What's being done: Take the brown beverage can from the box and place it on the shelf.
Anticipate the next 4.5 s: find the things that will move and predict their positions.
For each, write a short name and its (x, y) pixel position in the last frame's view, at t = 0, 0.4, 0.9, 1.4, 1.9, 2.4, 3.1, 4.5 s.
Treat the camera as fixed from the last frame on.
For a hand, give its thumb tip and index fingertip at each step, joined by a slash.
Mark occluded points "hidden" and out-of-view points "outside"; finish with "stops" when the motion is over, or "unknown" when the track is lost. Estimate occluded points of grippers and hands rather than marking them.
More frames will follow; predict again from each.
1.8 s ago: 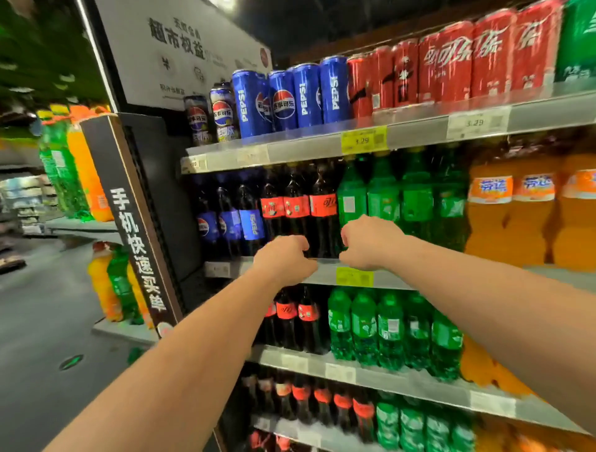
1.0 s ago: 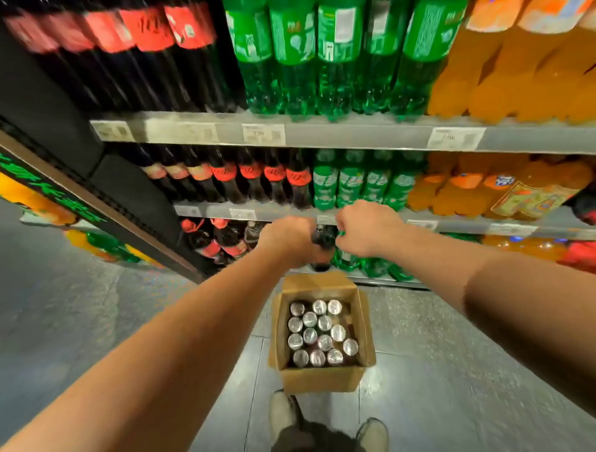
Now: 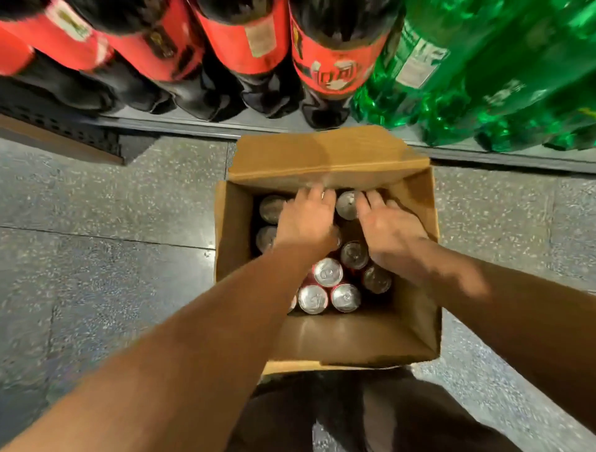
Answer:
brown Pepsi can: (326, 210) (323, 207) (320, 203) (324, 204) (328, 206) (346, 214) hidden hidden
brown Pepsi can: (349, 205) (349, 205) (347, 204) (358, 211) (360, 216) (395, 216) hidden hidden
left hand: (330, 225)/(328, 190) (330, 217)/(326, 188) (339, 206)/(331, 195) (343, 207)/(334, 204) (331, 218)/(338, 199) (327, 227)/(361, 167) unknown
right hand: (379, 229)/(359, 190) (352, 214)/(347, 217) (352, 216)/(349, 204) (360, 215)/(363, 197) (361, 225)/(358, 196) (410, 232)/(406, 176) unknown

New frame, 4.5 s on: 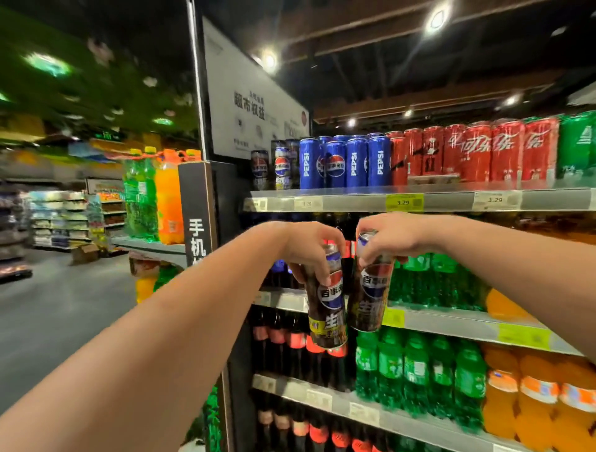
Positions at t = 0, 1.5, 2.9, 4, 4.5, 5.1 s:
brown Pepsi can: (327, 296) (251, 165) (256, 172) stops
brown Pepsi can: (371, 283) (279, 159) (275, 170) stops
left hand: (328, 282)/(343, 258) (256, 139)/(242, 118) (263, 153)/(251, 150) (264, 149)/(255, 150) (260, 161)/(250, 158) (260, 176)/(246, 166)
right hand: (358, 262)/(359, 247) (264, 134)/(286, 130) (262, 151)/(277, 142) (265, 156)/(281, 149) (264, 165)/(291, 156) (264, 178)/(281, 172)

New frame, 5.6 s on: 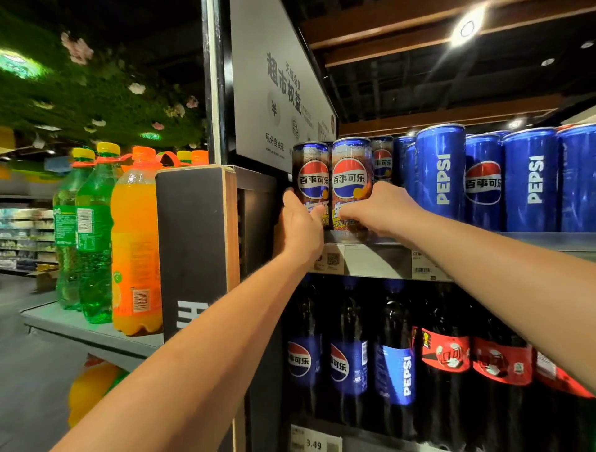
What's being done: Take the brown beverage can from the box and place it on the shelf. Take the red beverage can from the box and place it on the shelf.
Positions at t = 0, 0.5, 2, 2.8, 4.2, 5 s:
brown Pepsi can: (352, 185) (353, 171) stops
left hand: (316, 205)/(293, 187) (325, 226)/(311, 204) outside outside unknown
right hand: (333, 207)/(352, 194) (348, 222)/(362, 215) outside unknown

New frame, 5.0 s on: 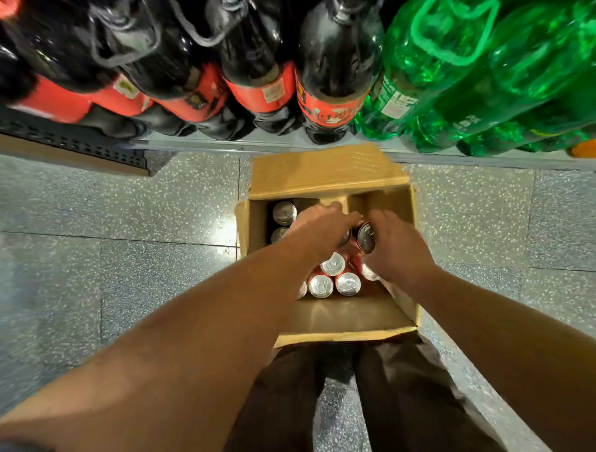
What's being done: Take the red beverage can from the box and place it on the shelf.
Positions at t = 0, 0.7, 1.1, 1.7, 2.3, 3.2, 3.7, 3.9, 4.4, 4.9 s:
blue Pepsi can: (343, 236) (359, 299) hidden hidden hidden hidden hidden hidden hidden hidden
left hand: (341, 232)/(354, 212) (357, 374)/(384, 207) unknown
right hand: (358, 250)/(367, 223) (562, 360)/outside unknown

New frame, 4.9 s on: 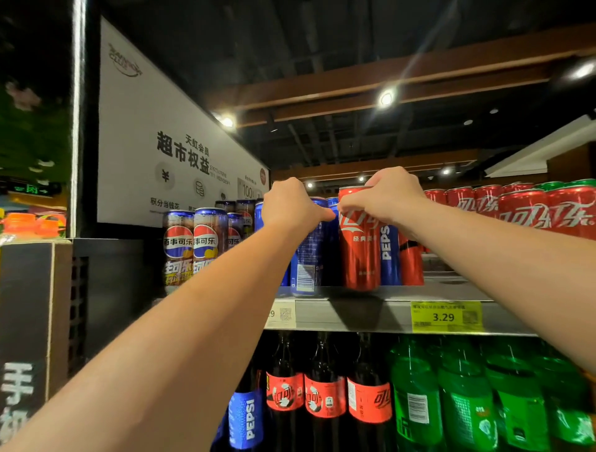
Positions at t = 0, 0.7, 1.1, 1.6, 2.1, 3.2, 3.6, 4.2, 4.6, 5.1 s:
red Coca-Cola can with white lettering: (359, 239) (375, 240) (443, 238) (518, 236) (540, 233) outside outside outside outside hidden
left hand: (336, 208)/(305, 210) (337, 187)/(348, 186) (394, 178)/(426, 209) (466, 167)/(497, 198) (487, 183)/(525, 211) outside outside outside outside outside
right hand: (338, 204)/(360, 200) (348, 197)/(374, 198) (411, 195)/(439, 194) (485, 191)/(521, 181) (517, 187)/(542, 189) outside outside outside outside outside

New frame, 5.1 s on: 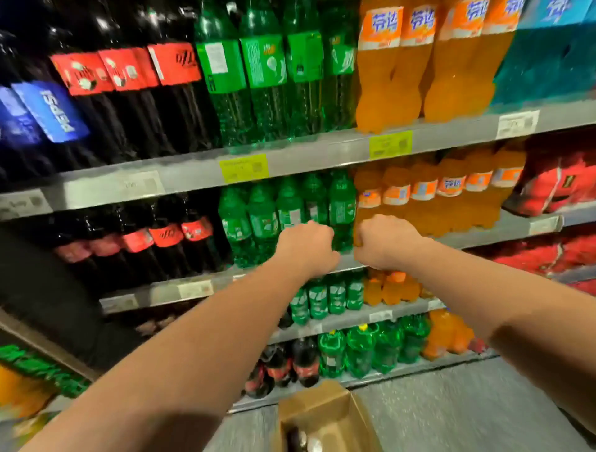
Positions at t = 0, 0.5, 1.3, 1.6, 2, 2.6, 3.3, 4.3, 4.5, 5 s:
red cola can with black markings: hidden outside outside outside outside (323, 425) (323, 380) (315, 143) (312, 12) outside
red cola can with black and gold markings: hidden outside outside outside outside (346, 424) (347, 370) (437, 102) outside outside
left hand: (335, 251)/(328, 242) (346, 350)/(338, 345) outside outside outside (326, 446)/(323, 415) (326, 380)/(317, 349) (342, 62)/outside outside outside
right hand: (355, 248)/(362, 245) (355, 349)/(359, 346) outside/(350, 451) outside outside (347, 435)/(345, 411) (344, 380)/(336, 344) (367, 59)/outside outside outside

